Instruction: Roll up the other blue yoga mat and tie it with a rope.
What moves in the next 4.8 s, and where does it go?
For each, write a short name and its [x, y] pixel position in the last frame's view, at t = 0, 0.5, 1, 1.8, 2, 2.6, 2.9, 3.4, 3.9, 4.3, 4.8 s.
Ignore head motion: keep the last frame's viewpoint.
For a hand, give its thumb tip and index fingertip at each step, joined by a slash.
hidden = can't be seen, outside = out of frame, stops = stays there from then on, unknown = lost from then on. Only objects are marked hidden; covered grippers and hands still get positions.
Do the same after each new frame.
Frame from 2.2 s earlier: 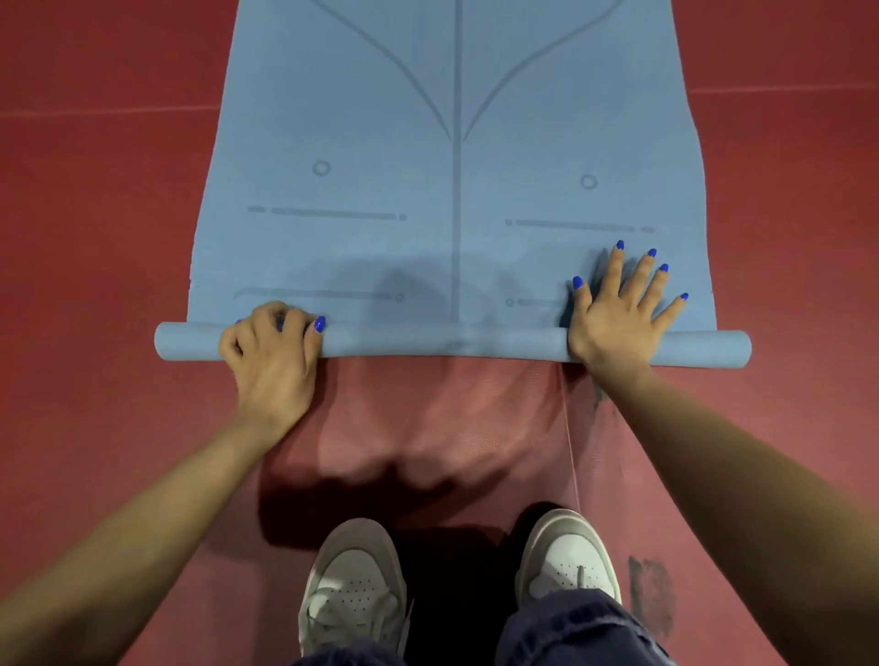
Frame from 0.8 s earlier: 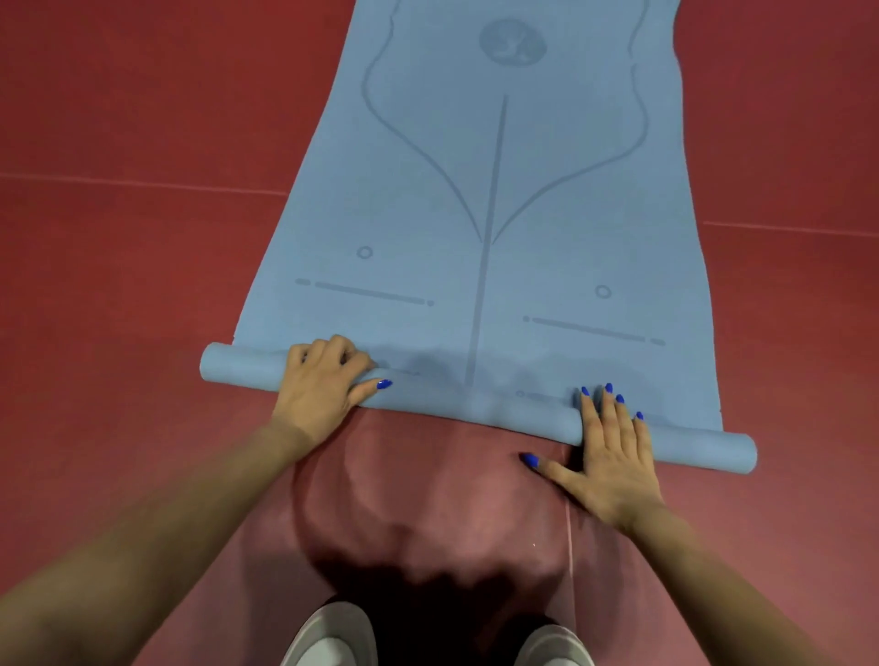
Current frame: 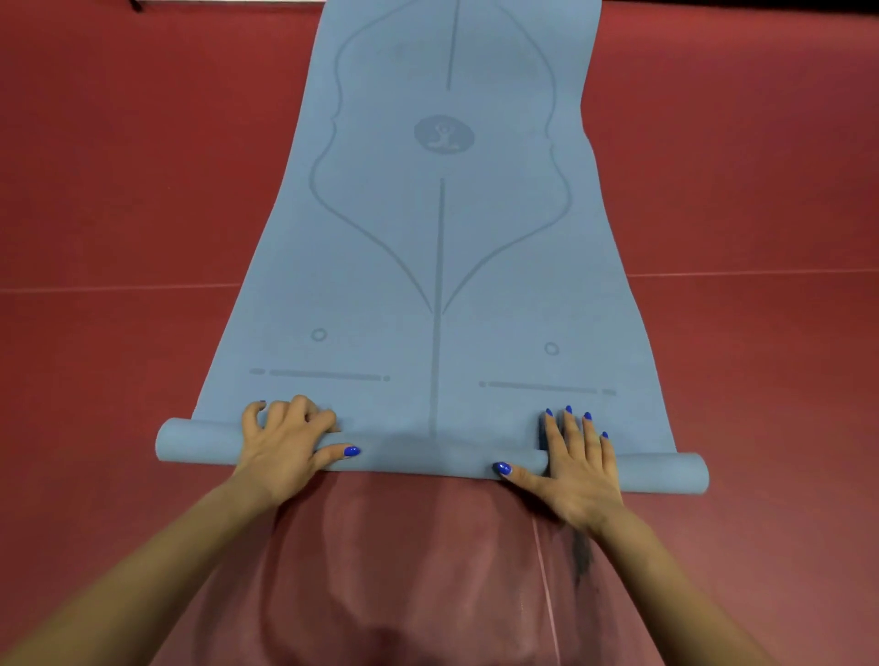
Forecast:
blue yoga mat: [439, 268] [440, 252] [441, 255] [440, 253] [441, 257] [445, 318] [453, 368] [449, 420] [446, 424] stops
left hand: [356, 437]/[327, 442] [379, 467]/[348, 413] [392, 426]/[359, 371] [371, 404]/[358, 355] [371, 402]/[362, 359] [373, 508]/[357, 474] [351, 664]/[350, 594] outside/[336, 575] [346, 508]/[340, 461] [354, 499]/[365, 472] [391, 604]/[376, 549]
right hand: [497, 461]/[547, 404] [505, 416]/[534, 377] [512, 408]/[528, 422] [481, 420]/[510, 352] [484, 406]/[510, 376] [510, 506]/[525, 480] [527, 649]/[534, 596] outside/[532, 629] [536, 543]/[548, 500] [540, 499]/[543, 471] [535, 520]/[541, 489]

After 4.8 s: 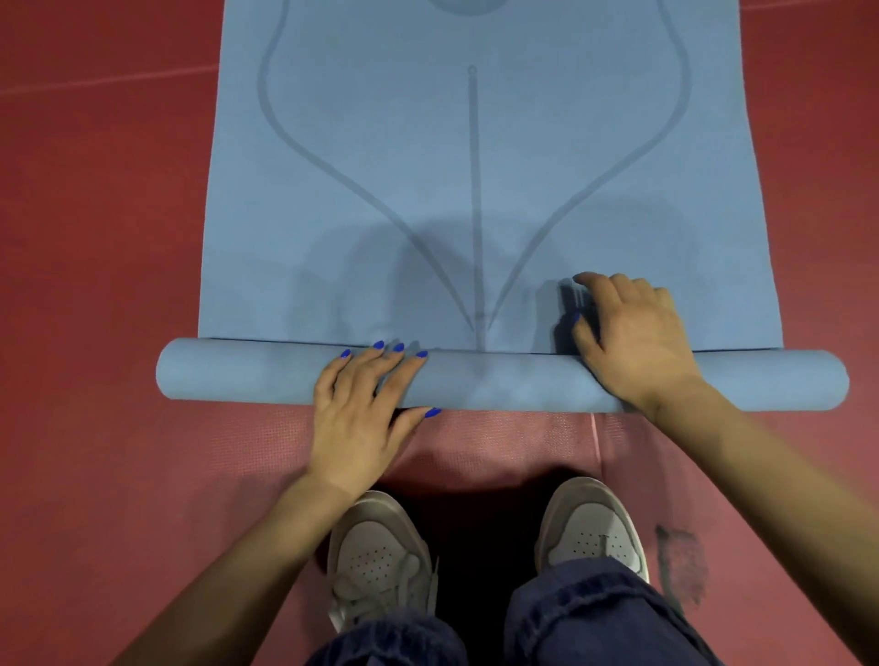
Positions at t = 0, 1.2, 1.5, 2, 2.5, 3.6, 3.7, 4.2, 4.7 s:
blue yoga mat: [483, 220] [486, 132] [488, 115] [484, 81] [481, 58] [496, 190] [495, 206] [499, 245] [499, 245]
left hand: [432, 392]/[412, 347] [424, 296]/[411, 270] [443, 347]/[404, 273] [466, 275]/[422, 197] [389, 254]/[390, 148] [429, 423]/[381, 350] [431, 455]/[387, 380] [443, 490]/[395, 414] [445, 460]/[404, 393]
right hand: [581, 312]/[587, 286] [538, 384]/[565, 245] [547, 337]/[554, 210] [556, 316]/[596, 225] [536, 259]/[571, 154] [607, 424]/[590, 362] [617, 453]/[590, 385] [605, 497]/[607, 401] [603, 404]/[601, 384]

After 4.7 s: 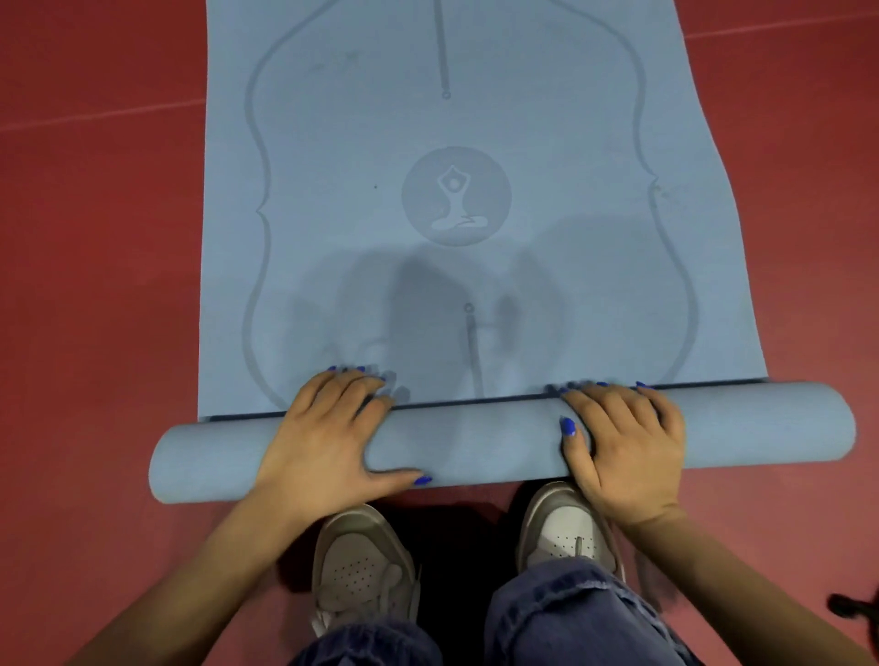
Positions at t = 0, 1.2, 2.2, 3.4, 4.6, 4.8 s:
blue yoga mat: [470, 261] [459, 193] [451, 68] [465, 117] [475, 288] [474, 288]
left hand: [424, 468]/[385, 406] [454, 329]/[402, 221] [419, 277]/[402, 159] [401, 379]/[405, 294] [412, 497]/[430, 379] [416, 487]/[417, 356]
right hand: [572, 408]/[572, 390] [510, 359]/[546, 281] [500, 237]/[517, 187] [545, 371]/[532, 286] [556, 468]/[595, 392] [565, 435]/[589, 382]

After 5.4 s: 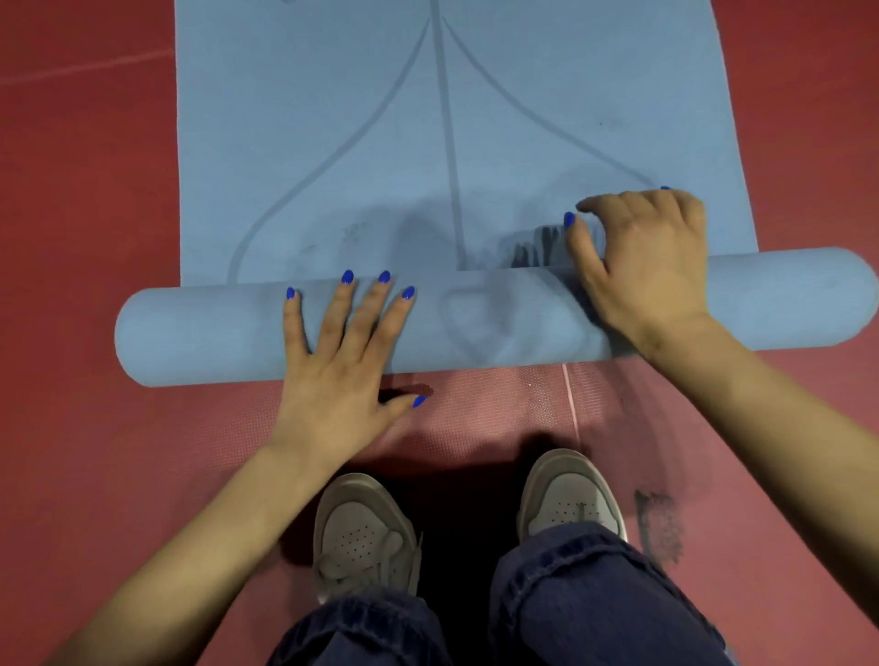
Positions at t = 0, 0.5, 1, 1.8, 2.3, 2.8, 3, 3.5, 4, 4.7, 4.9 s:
blue yoga mat: [467, 206] [464, 173] [459, 125] [450, 71] [453, 62] [437, 148] [438, 166] [445, 222] [436, 217] [426, 158] [421, 125]
left hand: [422, 397]/[398, 287] [427, 329]/[402, 208] [407, 313]/[377, 184] [393, 242]/[387, 104] [393, 251]/[394, 136] [380, 419]/[389, 312] [384, 455]/[395, 337] [394, 495]/[414, 359] [391, 496]/[398, 330] [459, 427]/[419, 304] [468, 337]/[414, 207]
right hand: [577, 212]/[589, 203] [545, 355]/[572, 267] [519, 268]/[550, 139] [523, 224]/[525, 92] [527, 248]/[523, 131] [552, 394]/[537, 298] [550, 417]/[533, 316] [546, 467]/[503, 344] [536, 457]/[504, 324] [511, 269]/[560, 190] [510, 210]/[544, 167]

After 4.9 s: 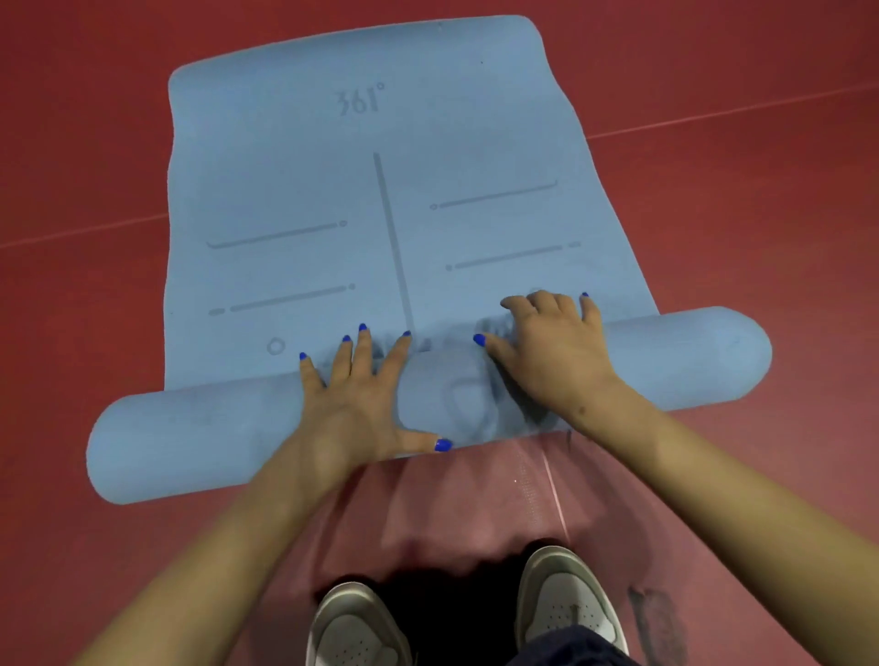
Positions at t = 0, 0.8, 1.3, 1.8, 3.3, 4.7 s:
blue yoga mat: [405, 268] [395, 241] [390, 220] [385, 205] [425, 378] [410, 289]
left hand: [453, 441]/[402, 328] [407, 351]/[356, 270] [392, 375]/[361, 257] [380, 344]/[365, 241] [411, 561]/[390, 461] [405, 368]/[341, 248]
right hand: [481, 329]/[507, 292] [448, 403]/[474, 310] [434, 333]/[449, 231] [454, 335]/[436, 225] [519, 563]/[486, 425] [495, 385]/[469, 309]

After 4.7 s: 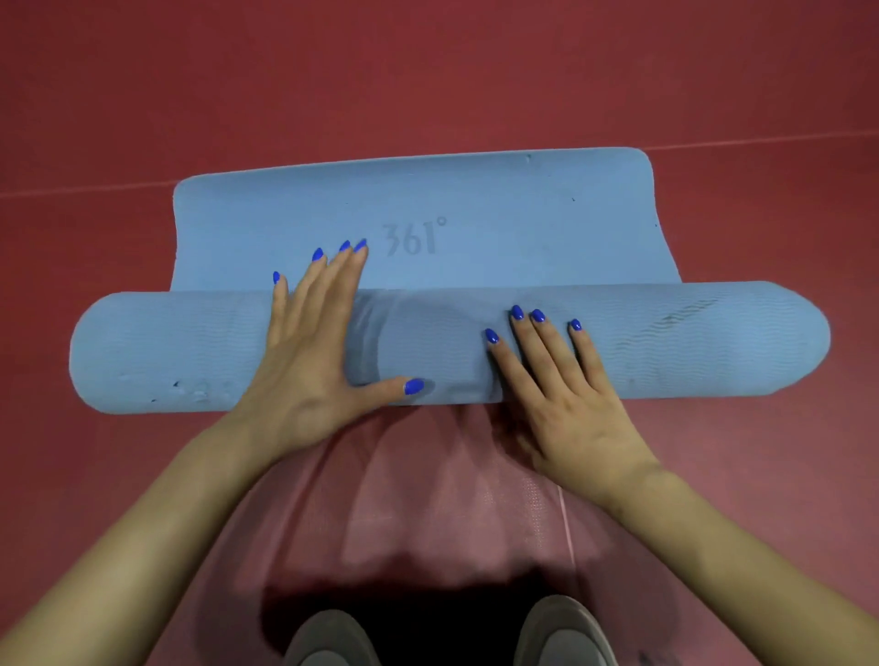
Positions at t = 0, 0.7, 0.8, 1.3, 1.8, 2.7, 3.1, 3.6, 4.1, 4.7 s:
blue yoga mat: [439, 295] [442, 265] [441, 268] [456, 439] [457, 519] [464, 563] [462, 557] [486, 590] hidden hidden
left hand: [426, 387]/[369, 241] [395, 349]/[394, 219] [388, 357]/[390, 233] [381, 569]/[398, 416] [438, 589]/[427, 422] [465, 462]/[426, 480] [574, 461]/[544, 487] [639, 525]/[596, 491] unknown
right hand: [518, 410]/[501, 325] [494, 349]/[477, 222] [498, 353]/[483, 234] [553, 558]/[534, 414] [543, 619]/[484, 444] [544, 663]/[522, 475] [564, 561]/[564, 494] [812, 615]/[663, 541] unknown

